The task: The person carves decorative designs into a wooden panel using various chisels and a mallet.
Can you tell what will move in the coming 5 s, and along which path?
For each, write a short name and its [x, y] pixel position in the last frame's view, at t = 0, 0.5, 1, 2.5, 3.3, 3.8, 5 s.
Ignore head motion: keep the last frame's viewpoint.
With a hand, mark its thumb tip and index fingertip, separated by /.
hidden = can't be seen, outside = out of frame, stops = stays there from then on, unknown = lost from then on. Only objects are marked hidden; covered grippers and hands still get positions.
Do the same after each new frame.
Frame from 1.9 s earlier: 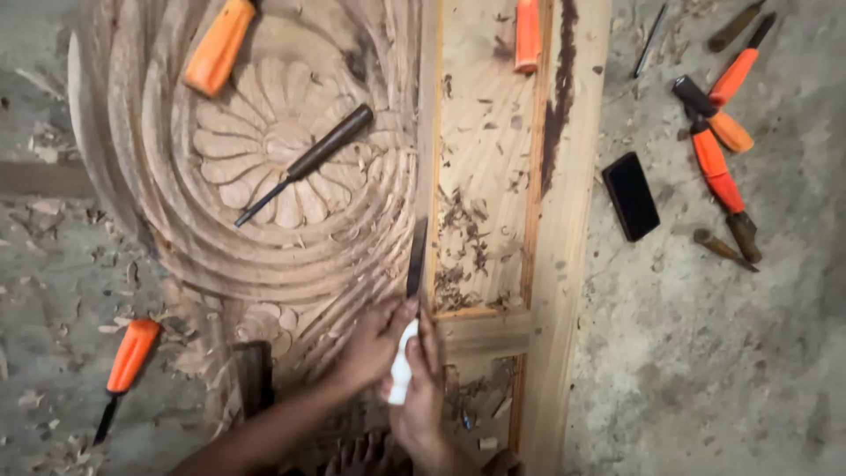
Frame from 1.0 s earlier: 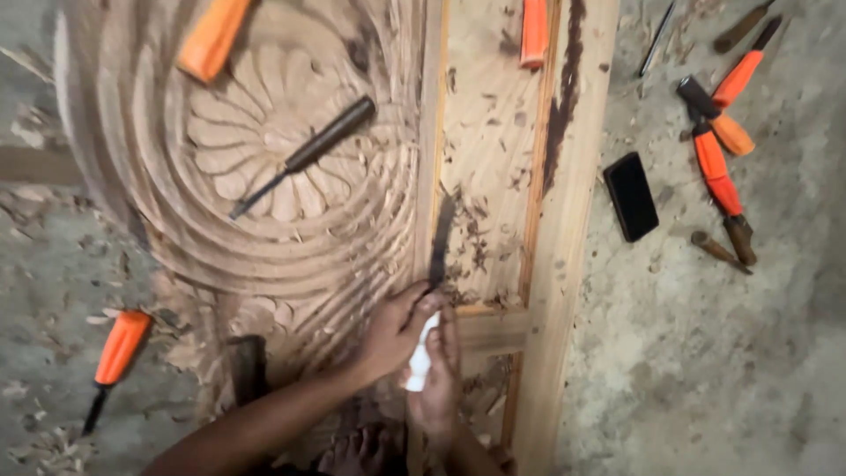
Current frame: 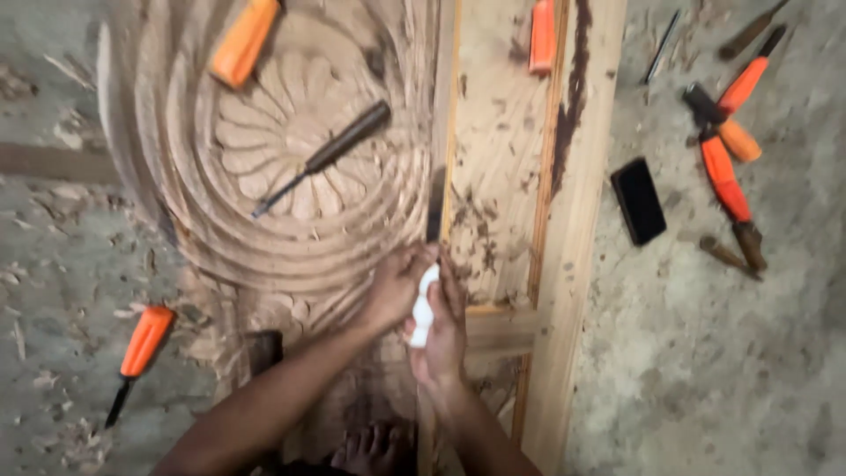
white-handled flat chisel: [431, 259] [424, 265] [425, 254] [426, 217] [415, 273] [420, 286] [487, 247]
left hand: [429, 251]/[434, 273] [425, 252]/[432, 271] [425, 244]/[430, 260] [428, 202]/[436, 210] [410, 236]/[400, 236] [413, 238]/[396, 242] [391, 225]/[395, 209]
right hand: [436, 292]/[437, 259] [432, 296]/[434, 261] [432, 287]/[435, 259] [455, 312]/[465, 291] [433, 312]/[424, 271] [445, 322]/[423, 319] [476, 295]/[490, 255]

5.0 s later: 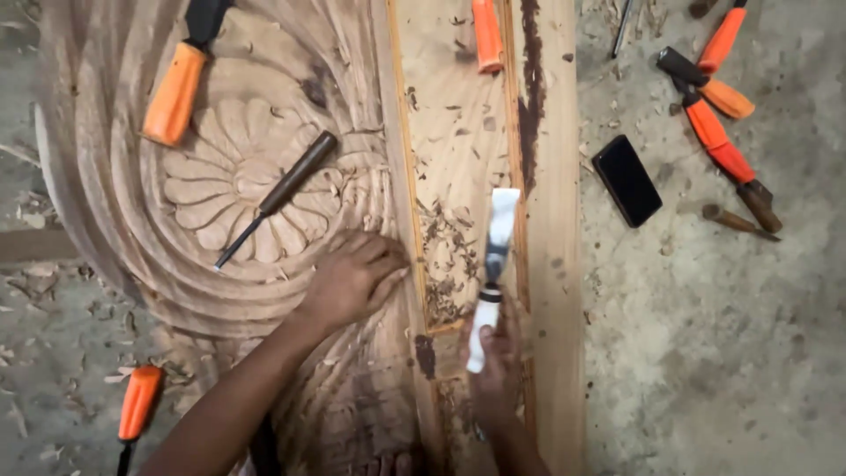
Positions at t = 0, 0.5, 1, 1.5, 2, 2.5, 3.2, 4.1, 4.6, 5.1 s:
white-handled flat chisel: [493, 282] [523, 244] [519, 261] [521, 262] [496, 147] [485, 95] [474, 105] [475, 100] [485, 28] [448, 302]
left hand: [402, 267]/[405, 252] [385, 248]/[392, 213] [338, 362]/[337, 321] [336, 361]/[322, 328] [337, 366]/[330, 328] [302, 405]/[301, 357] [404, 52]/outside [383, 47]/[377, 31] [397, 235]/[419, 196] [433, 271]/[432, 272]
right hand: [485, 327]/[498, 290] [504, 284]/[530, 255] [494, 301]/[519, 273] [494, 299]/[506, 285] [474, 198]/[495, 166] [460, 156]/[479, 125] [451, 167]/[478, 132] [463, 158]/[484, 122] [474, 100]/[496, 59] [466, 349]/[456, 307]

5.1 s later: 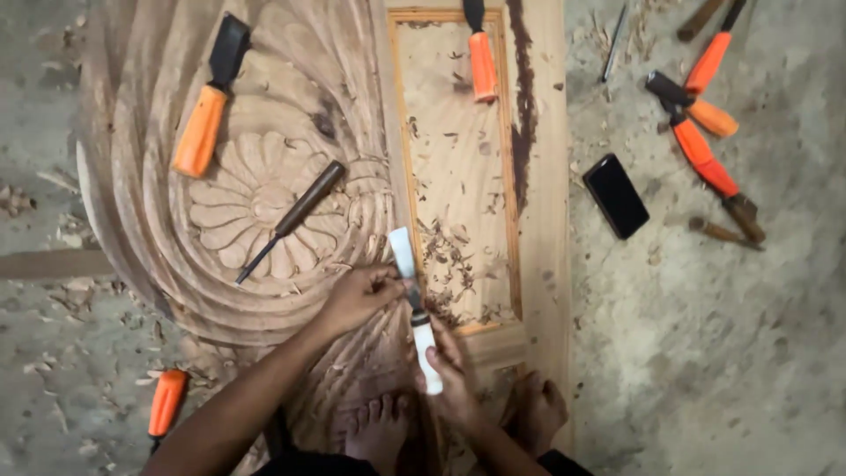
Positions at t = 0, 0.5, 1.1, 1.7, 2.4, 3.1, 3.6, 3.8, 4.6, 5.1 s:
white-handled flat chisel: [418, 311] [422, 335] [396, 331] [394, 325] [420, 335] [421, 338] [411, 340] [414, 355] [414, 342] [412, 255]
left hand: [404, 286]/[405, 287] [405, 299]/[414, 304] [387, 305]/[400, 305] [387, 290]/[403, 296] [410, 308]/[400, 319] [410, 310]/[404, 311] [396, 302]/[397, 310] [406, 330]/[416, 329] [406, 317]/[423, 317] [397, 246]/[417, 260]
right hand: [431, 348]/[426, 315] [420, 379]/[435, 337] [378, 384]/[406, 339] [379, 372]/[407, 321] [441, 365]/[422, 342] [447, 366]/[428, 358] [415, 387]/[429, 339] [405, 404]/[423, 358] [398, 390]/[425, 344] [408, 311]/[432, 268]

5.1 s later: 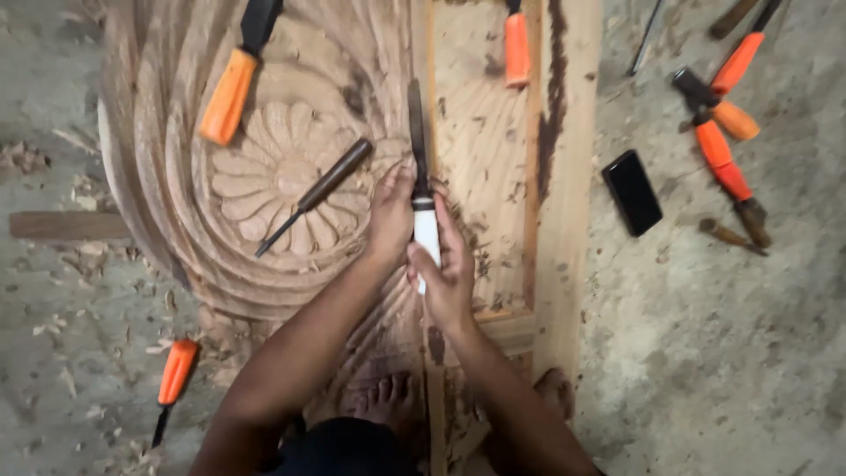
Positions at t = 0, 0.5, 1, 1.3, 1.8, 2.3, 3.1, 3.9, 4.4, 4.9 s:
white-handled flat chisel: [422, 190] [419, 277] [426, 243] [412, 288] [419, 298] [422, 296] [421, 288] [416, 278] [424, 283] [420, 287]
left hand: [406, 180]/[426, 197] [408, 250]/[428, 258] [414, 214]/[435, 230] [405, 259]/[422, 269] [417, 273]/[405, 270] [419, 273]/[405, 274] [410, 262]/[393, 270] [408, 247]/[405, 258] [420, 254]/[402, 263] [411, 255]/[402, 265]
right hand: [417, 250]/[442, 206] [406, 322]/[432, 278] [411, 288]/[440, 245] [399, 331]/[431, 289] [439, 328]/[420, 318] [446, 325]/[427, 315] [448, 319]/[429, 313] [434, 309]/[416, 304] [446, 313]/[431, 315] [443, 318]/[426, 314]

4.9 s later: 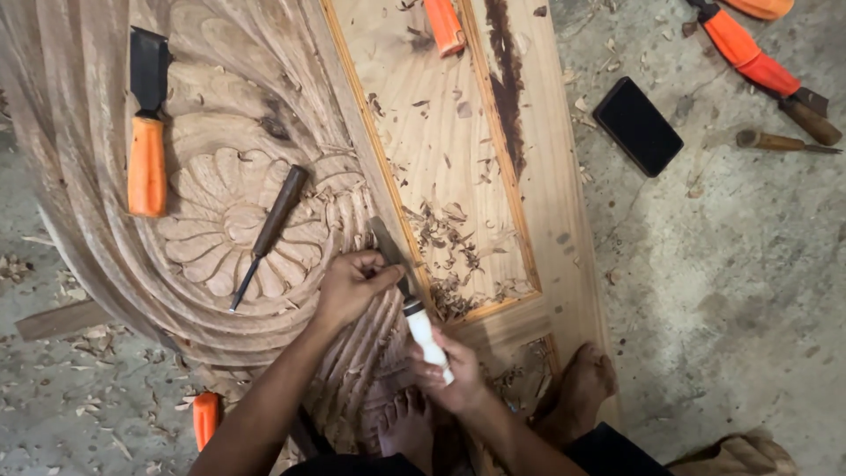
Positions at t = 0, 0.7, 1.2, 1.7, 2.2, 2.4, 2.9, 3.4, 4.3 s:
white-handled flat chisel: [411, 303] [418, 300] [363, 259] [405, 303] [410, 297] [402, 277] [414, 298] [415, 298] [412, 277]
left hand: [398, 272]/[391, 282] [405, 271]/[396, 280] [342, 231]/[349, 237] [394, 269]/[409, 268] [403, 263]/[415, 264] [390, 233]/[409, 239] [401, 260]/[417, 269] [407, 261]/[425, 264] [401, 244]/[418, 243]
right hand: [438, 332]/[420, 329] [444, 327]/[426, 325] [385, 307]/[379, 258] [400, 343]/[417, 299] [403, 335]/[417, 290] [403, 314]/[419, 274] [404, 339]/[425, 294] [404, 335]/[422, 287] [406, 313]/[424, 271]

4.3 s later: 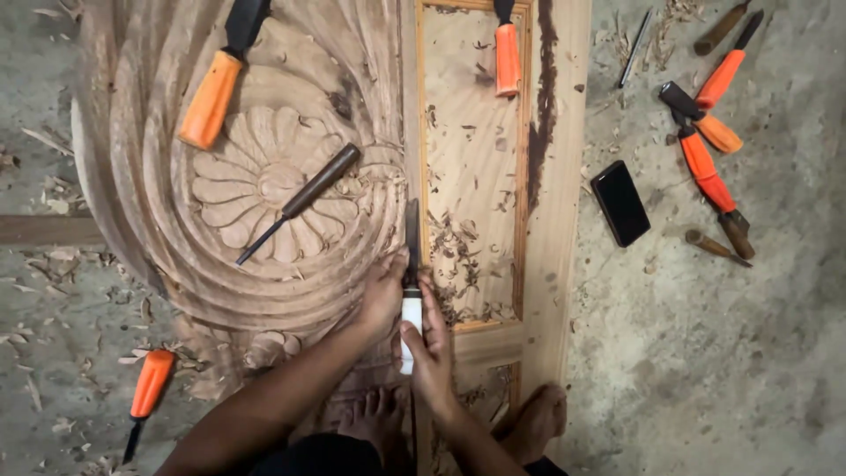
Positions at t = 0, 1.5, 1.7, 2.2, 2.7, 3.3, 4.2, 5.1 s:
white-handled flat chisel: [412, 288] [480, 263] [486, 266] [689, 274] [626, 296] [650, 279] [571, 300] [380, 266]
wide chisel with light orange handle: [226, 61] [226, 61] [201, 63] [365, 83] [594, 163] [565, 159] stops
narrow chisel with dark wooden handle: [299, 204] [259, 127] [195, 91] [342, 105] [584, 195] [583, 222] [576, 190] [576, 190]
left hand: [403, 254]/[418, 256] [267, 148]/[246, 129] [222, 95]/[177, 69] [369, 119]/[339, 78] [616, 188]/[601, 137] [611, 267]/[629, 236] [359, 224]/[392, 198] [378, 227]/[396, 238]
right hand: [407, 322]/[428, 284] [459, 294]/[475, 273] [464, 295]/[482, 273] [658, 322]/[686, 281] [593, 314]/[611, 297] [612, 298]/[632, 281] [576, 339]/[574, 293] [380, 273]/[392, 246]

